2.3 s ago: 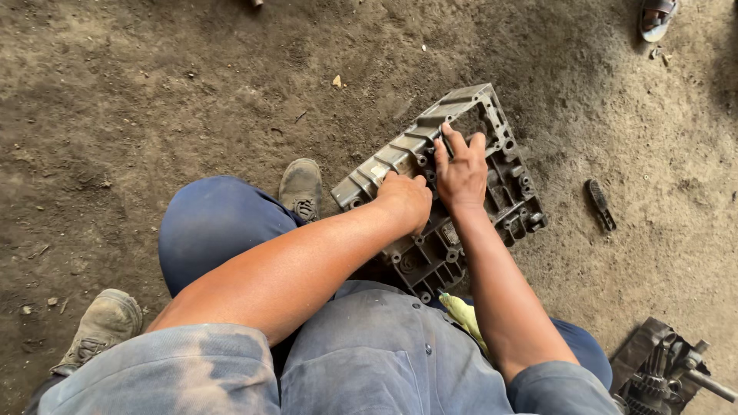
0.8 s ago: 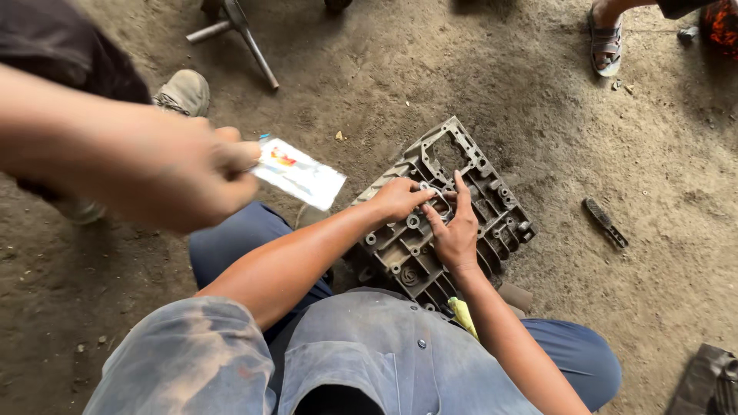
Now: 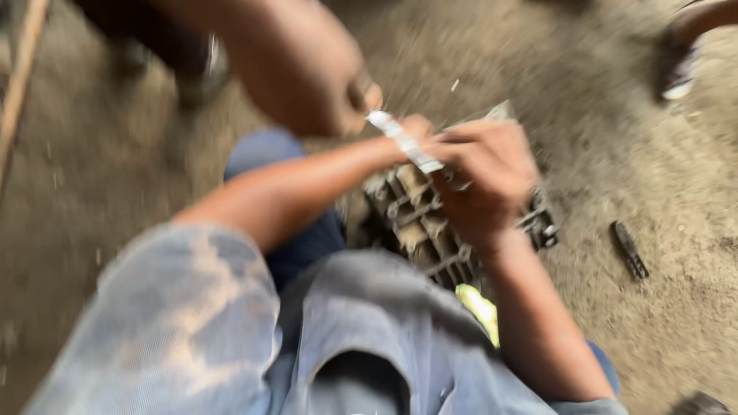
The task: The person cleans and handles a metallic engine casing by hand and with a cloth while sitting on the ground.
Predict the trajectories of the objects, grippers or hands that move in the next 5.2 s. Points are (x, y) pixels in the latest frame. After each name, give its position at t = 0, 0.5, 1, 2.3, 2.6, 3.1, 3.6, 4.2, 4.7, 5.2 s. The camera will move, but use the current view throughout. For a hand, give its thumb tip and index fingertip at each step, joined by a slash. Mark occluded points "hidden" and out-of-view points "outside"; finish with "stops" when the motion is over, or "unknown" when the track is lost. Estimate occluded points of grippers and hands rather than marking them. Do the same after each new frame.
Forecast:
ribbed metal engine casing: (461, 202) (455, 184) (467, 185) (453, 190) (451, 185) (452, 184) (450, 181) stops
small metal cleaning tool: (443, 150) (432, 144) (438, 135) (470, 190) (469, 193) (471, 183) (472, 189) (472, 185) (475, 184) (467, 190)
small white packet with red logo: (405, 142) (368, 397) hidden hidden hidden hidden hidden hidden hidden hidden
left hand: (443, 142)/(427, 145) (432, 136)/(423, 139) (438, 127)/(422, 135) (422, 195)/(426, 152) (416, 178)/(427, 144) (404, 169)/(431, 149) (406, 169)/(431, 149) (404, 171)/(430, 148) (409, 170)/(431, 148) (402, 169)/(429, 149)
right hand: (423, 157)/(431, 146) (396, 406)/(363, 348) (372, 372)/(370, 349) (463, 197)/(475, 181) (460, 198)/(472, 182) (466, 187)/(470, 177) (464, 186)/(472, 188) (461, 183)/(474, 183) (467, 188)/(475, 184) (466, 196)/(466, 183)

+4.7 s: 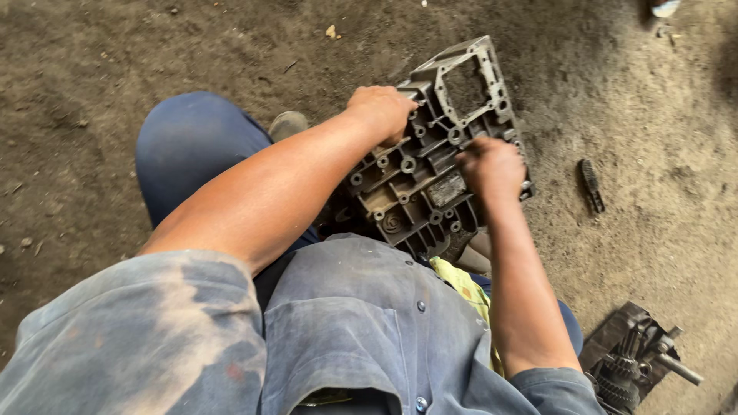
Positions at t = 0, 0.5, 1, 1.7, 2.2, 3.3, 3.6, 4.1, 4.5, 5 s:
ribbed metal engine casing: (436, 149) (437, 149) (437, 147) (437, 149) (438, 145) (443, 155) (465, 155) (460, 143) (462, 141) (457, 150)
small metal cleaning tool: (467, 151) (457, 158) (473, 154) (442, 161) (433, 165) (482, 199) (494, 203) (524, 197) (538, 204) (508, 195)
left hand: (390, 136)/(416, 106) (382, 135)/(414, 107) (390, 138)/(413, 108) (386, 137)/(414, 106) (390, 134)/(417, 104) (379, 139)/(400, 101) (384, 159)/(395, 103) (389, 181)/(383, 98) (393, 180)/(378, 95) (396, 135)/(371, 68)
right hand: (457, 157)/(467, 150) (455, 166)/(456, 149) (464, 154)/(472, 149) (432, 159)/(443, 151) (421, 172)/(435, 160) (471, 201)/(485, 200) (484, 202)/(493, 199) (523, 190)/(526, 191) (542, 198)/(543, 199) (514, 191)/(514, 183)

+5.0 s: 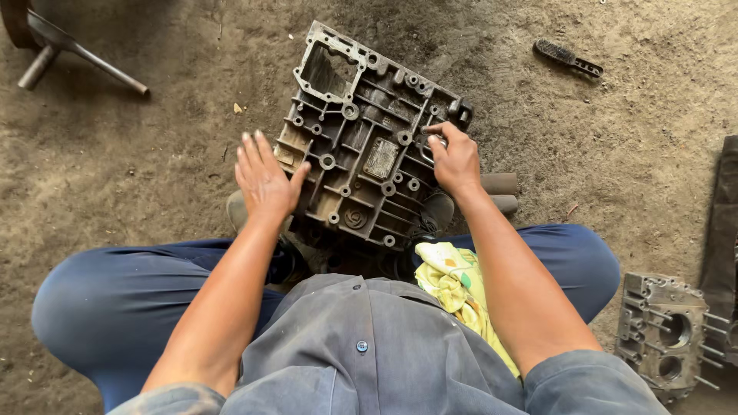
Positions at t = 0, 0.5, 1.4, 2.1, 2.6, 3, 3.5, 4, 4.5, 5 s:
ribbed metal engine casing: (369, 136) (356, 134) (345, 140) (342, 141) (344, 140) (346, 138) (347, 137) stops
small metal cleaning tool: (432, 143) (422, 145) (444, 144) (421, 144) (400, 163) (374, 130) (363, 118) (362, 119) (360, 124) (364, 128)
left hand: (308, 163)/(253, 132) (321, 152)/(272, 117) (325, 155)/(272, 121) (323, 154)/(272, 120) (326, 155)/(274, 121) (329, 154)/(276, 120) stops
right hand: (433, 136)/(432, 129) (413, 154)/(424, 136) (438, 144)/(442, 120) (421, 144)/(422, 129) (390, 174)/(390, 152) (364, 136)/(367, 118) (354, 133)/(357, 111) stops

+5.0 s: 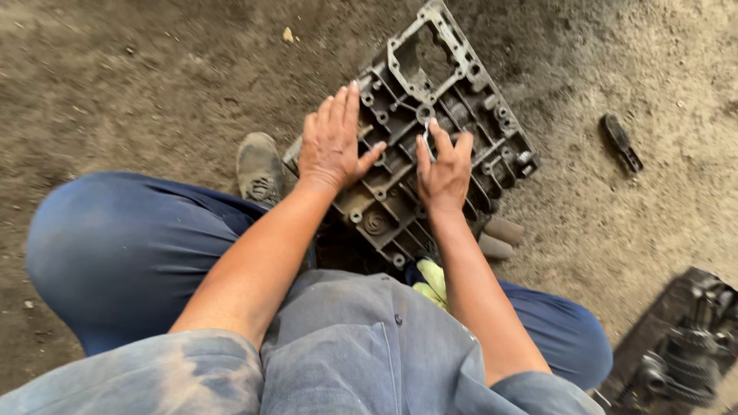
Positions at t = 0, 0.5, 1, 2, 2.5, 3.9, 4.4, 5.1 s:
small metal cleaning tool: (432, 137) (432, 131) (432, 127) (425, 120) (421, 127) (426, 121) (434, 104) (419, 155)
right hand: (421, 134)/(435, 113) (418, 135)/(431, 115) (417, 137)/(428, 117) (411, 130)/(420, 110) (410, 127)/(423, 108) (414, 120)/(428, 105) (419, 111)/(433, 99) (407, 161)/(416, 151)

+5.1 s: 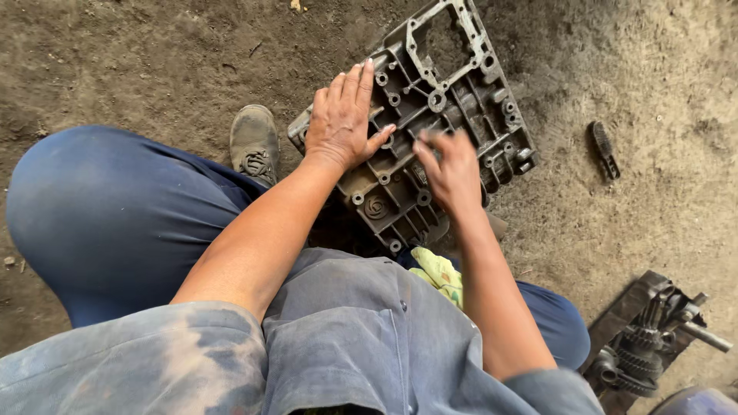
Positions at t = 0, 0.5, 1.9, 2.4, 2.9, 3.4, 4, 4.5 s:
ribbed metal engine casing: (417, 122) (428, 126) (433, 136) (433, 126) stops
small metal cleaning tool: (429, 143) (449, 201) (394, 189) (394, 191) (394, 186) (405, 193) stops
left hand: (395, 128)/(364, 60) (385, 114)/(373, 52) (363, 160)/(340, 128) (352, 141)/(347, 106) (350, 155)/(344, 131) stops
right hand: (418, 148)/(426, 139) (437, 202)/(438, 187) (389, 203)/(391, 179) stops

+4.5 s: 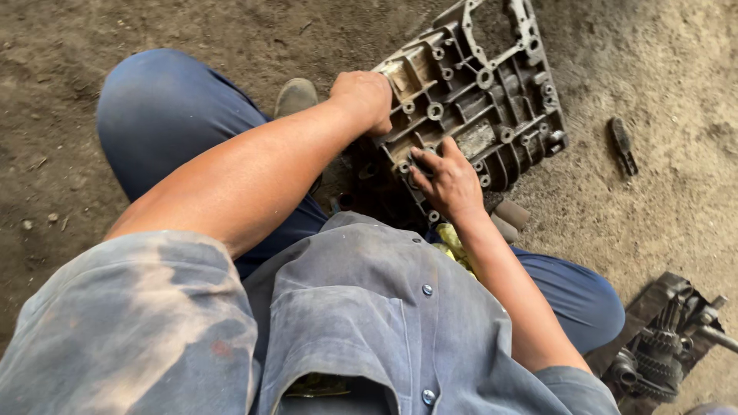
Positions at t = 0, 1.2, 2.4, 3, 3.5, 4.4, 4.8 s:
small metal cleaning tool: (422, 163) (413, 147) (414, 144) (410, 148) (410, 149) (425, 147) (411, 153)
right hand: (411, 172)/(414, 151) (398, 145)/(414, 136) (406, 141)/(423, 133) (401, 142)/(418, 130) (405, 145)/(427, 136) stops

